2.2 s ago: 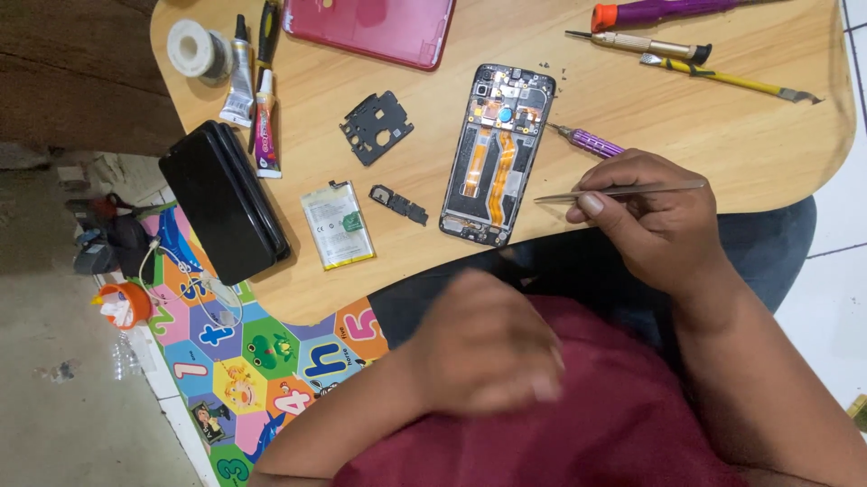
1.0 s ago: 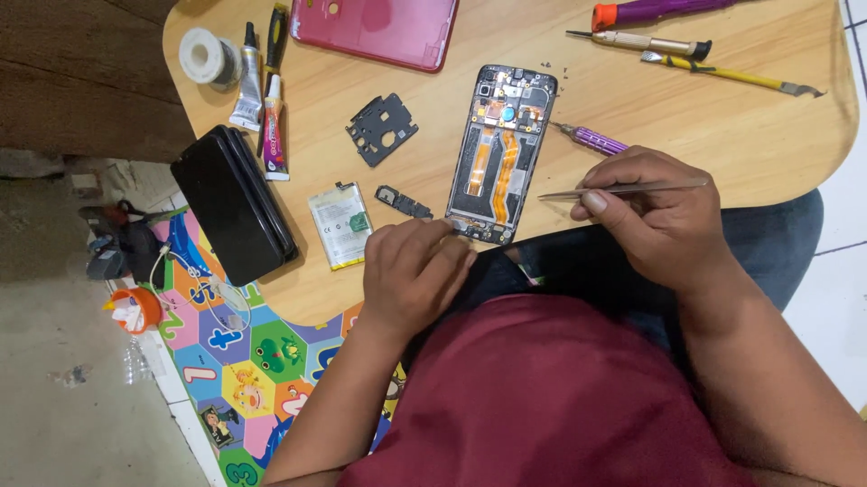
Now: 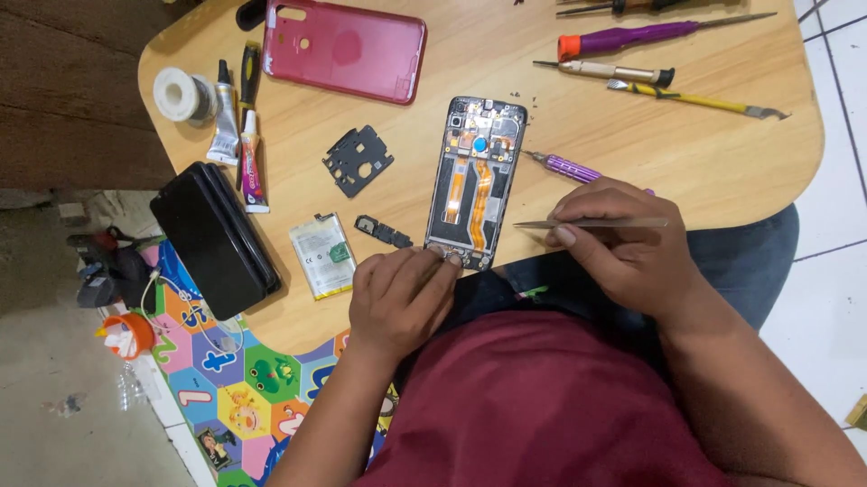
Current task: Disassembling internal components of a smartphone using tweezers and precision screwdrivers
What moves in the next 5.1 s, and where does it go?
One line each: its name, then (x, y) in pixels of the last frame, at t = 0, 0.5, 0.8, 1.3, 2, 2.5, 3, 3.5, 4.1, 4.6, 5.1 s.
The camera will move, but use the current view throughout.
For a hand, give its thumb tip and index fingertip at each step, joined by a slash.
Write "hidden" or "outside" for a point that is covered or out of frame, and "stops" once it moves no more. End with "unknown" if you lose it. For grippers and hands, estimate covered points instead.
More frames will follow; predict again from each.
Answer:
metal tweezers: (593, 223) (587, 235) (600, 230) (615, 170) (556, 166) (571, 162) (681, 157) (635, 190) (641, 170) (597, 220) (592, 240)
purple metal precision screwdriver: (583, 173) (583, 173) (583, 173) (583, 173) (583, 173) (583, 173) (583, 173) (585, 170) (601, 152) (625, 157) (625, 157)
opened smartphone with exposed internals: (475, 183) (475, 183) (475, 183) (475, 183) (478, 187) (478, 187) (478, 189) (477, 191) (477, 191) (474, 198) (469, 201)
right hand: (554, 225)/(558, 221) (552, 232)/(551, 227) (556, 226)/(560, 222) (567, 180)/(576, 159) (525, 175)/(517, 155) (535, 171)/(530, 148) (629, 163)/(650, 146) (596, 182)/(600, 167) (615, 165)/(615, 153) (578, 224)/(572, 196) (567, 243)/(555, 222)

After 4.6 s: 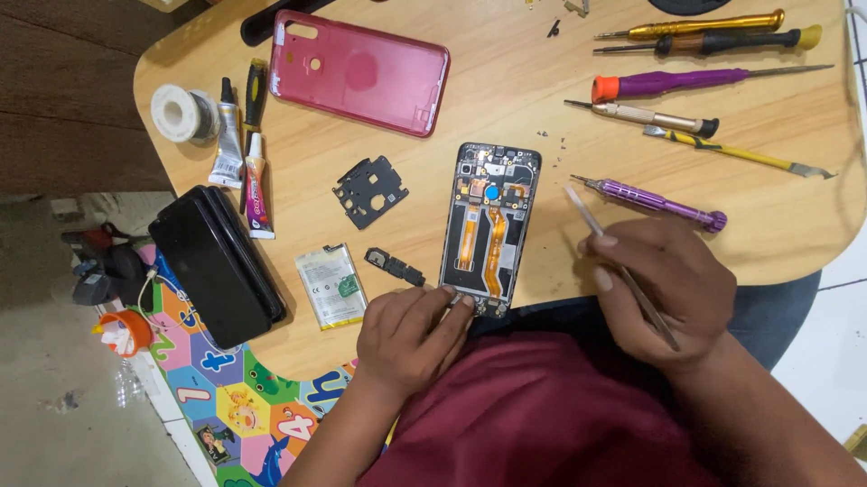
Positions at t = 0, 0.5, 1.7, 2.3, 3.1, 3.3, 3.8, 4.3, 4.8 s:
metal tweezers: (622, 268) (615, 287) (595, 402) (637, 323) (629, 260) (628, 259) (631, 263) (632, 257) (637, 253)
left hand: (466, 307)/(467, 294) (466, 317)/(466, 299) (525, 373)/(532, 360) (485, 296)/(483, 259) (469, 216)/(456, 169) (470, 216)/(453, 167) (471, 216)/(457, 166) (469, 213)/(459, 166) (473, 212)/(464, 171)
right hand: (600, 268)/(598, 242) (587, 285)/(576, 264) (555, 401)/(541, 393) (596, 332)/(583, 325) (601, 267)/(597, 254) (599, 269)/(597, 254) (603, 270)/(599, 257) (605, 265)/(604, 252) (605, 252)/(603, 254)

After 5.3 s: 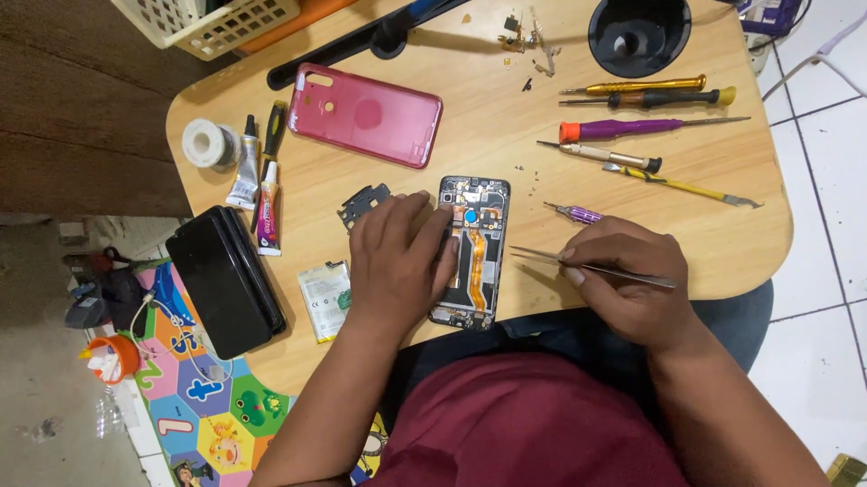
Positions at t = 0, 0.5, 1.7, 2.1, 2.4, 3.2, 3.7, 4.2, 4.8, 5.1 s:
metal tweezers: (593, 268) (593, 268) (597, 265) (596, 266) (596, 266) (595, 263) (597, 260) (599, 250) stops
left hand: (456, 236)/(450, 207) (456, 235)/(442, 199) (451, 234)/(443, 201) (451, 231)/(439, 188) (449, 232)/(442, 180) (455, 253)/(451, 212) (418, 329)/(419, 310) (410, 320)/(405, 310) (415, 324)/(410, 316) (459, 327)/(441, 293)
right hand: (564, 265)/(561, 265) (565, 268)/(563, 265) (570, 272)/(572, 258) (571, 273)/(571, 260) (572, 272)/(569, 259) (564, 263)/(568, 261) (569, 261)/(571, 255) (582, 256)/(577, 246) stops

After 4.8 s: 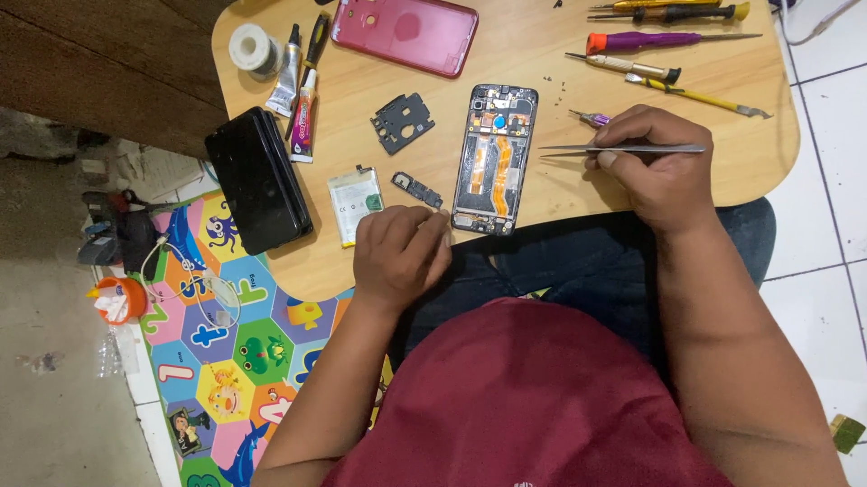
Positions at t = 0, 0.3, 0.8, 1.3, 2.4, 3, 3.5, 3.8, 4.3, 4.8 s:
metal tweezers: (623, 150) (622, 155) (624, 161) (625, 164) (629, 163) (630, 159) (619, 162) (622, 165) (627, 171) (621, 182)
left hand: (443, 227)/(441, 213) (485, 231)/(473, 191) (485, 225)/(473, 180) (482, 224)/(468, 192) (472, 220)/(469, 202) (466, 238)/(453, 234) (456, 235)/(450, 232) stops
right hand: (604, 157)/(604, 145) (603, 162)/(603, 148) (608, 169)/(605, 154) (610, 170)/(605, 154) (611, 168)/(610, 152) (599, 162)/(605, 154) (594, 161)/(598, 154) (599, 163)/(604, 156) (616, 178)/(609, 160) (614, 190)/(605, 179)

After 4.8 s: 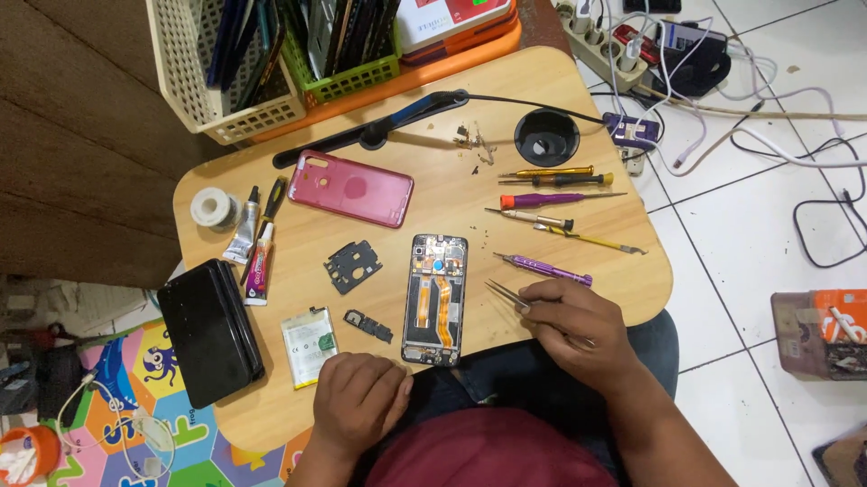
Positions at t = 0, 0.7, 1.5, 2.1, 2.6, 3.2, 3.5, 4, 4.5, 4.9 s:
metal tweezers: (539, 313) (529, 312) (513, 296) (524, 284) (508, 282) stops
left hand: (408, 375)/(403, 371) (407, 374)/(403, 370) (408, 377)/(402, 371) (408, 369)/(404, 363) (406, 368)/(401, 362) (404, 369)/(400, 363) (399, 368)/(394, 365) (398, 363)/(394, 361) (395, 362)/(391, 360) (381, 381)/(378, 381)
right hand: (533, 322)/(524, 315) (532, 325)/(518, 315) (530, 327)/(513, 307) (547, 322)/(542, 292) (659, 377)/(658, 362) (663, 378)/(668, 363) (660, 387)/(652, 388) (660, 344)/(664, 349) (656, 359)/(660, 354) (657, 355)/(659, 346)

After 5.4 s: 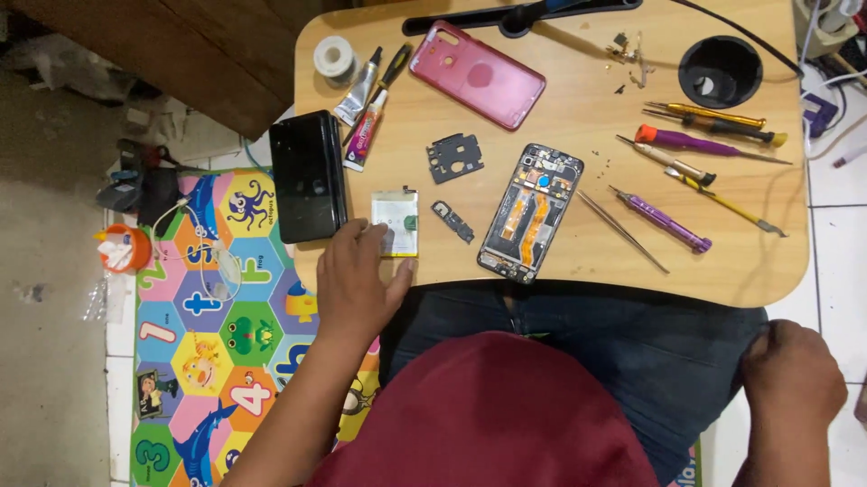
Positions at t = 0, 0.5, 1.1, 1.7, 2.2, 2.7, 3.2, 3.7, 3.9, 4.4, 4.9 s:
white phone battery: (396, 223) (393, 222) (403, 230) (539, 234) stops
left hand: (408, 263)/(383, 229) (415, 256)/(388, 217) (410, 275)/(389, 230) (536, 275)/(533, 230) (547, 274)/(534, 231) (549, 270)/(536, 226) (547, 274)/(536, 231) (531, 298)/(535, 257) (524, 286)/(539, 256) (515, 283)/(512, 238) (520, 286)/(514, 246)
right hand: (773, 338)/(771, 348) (756, 351)/(762, 358) (759, 354)/(770, 354) (741, 350)/(750, 354) (736, 349)/(747, 352) (737, 347)/(750, 354) (737, 351)/(749, 355) (721, 346)/(728, 347) (619, 330)/(624, 321) (539, 281)/(546, 255) (537, 277)/(542, 253)

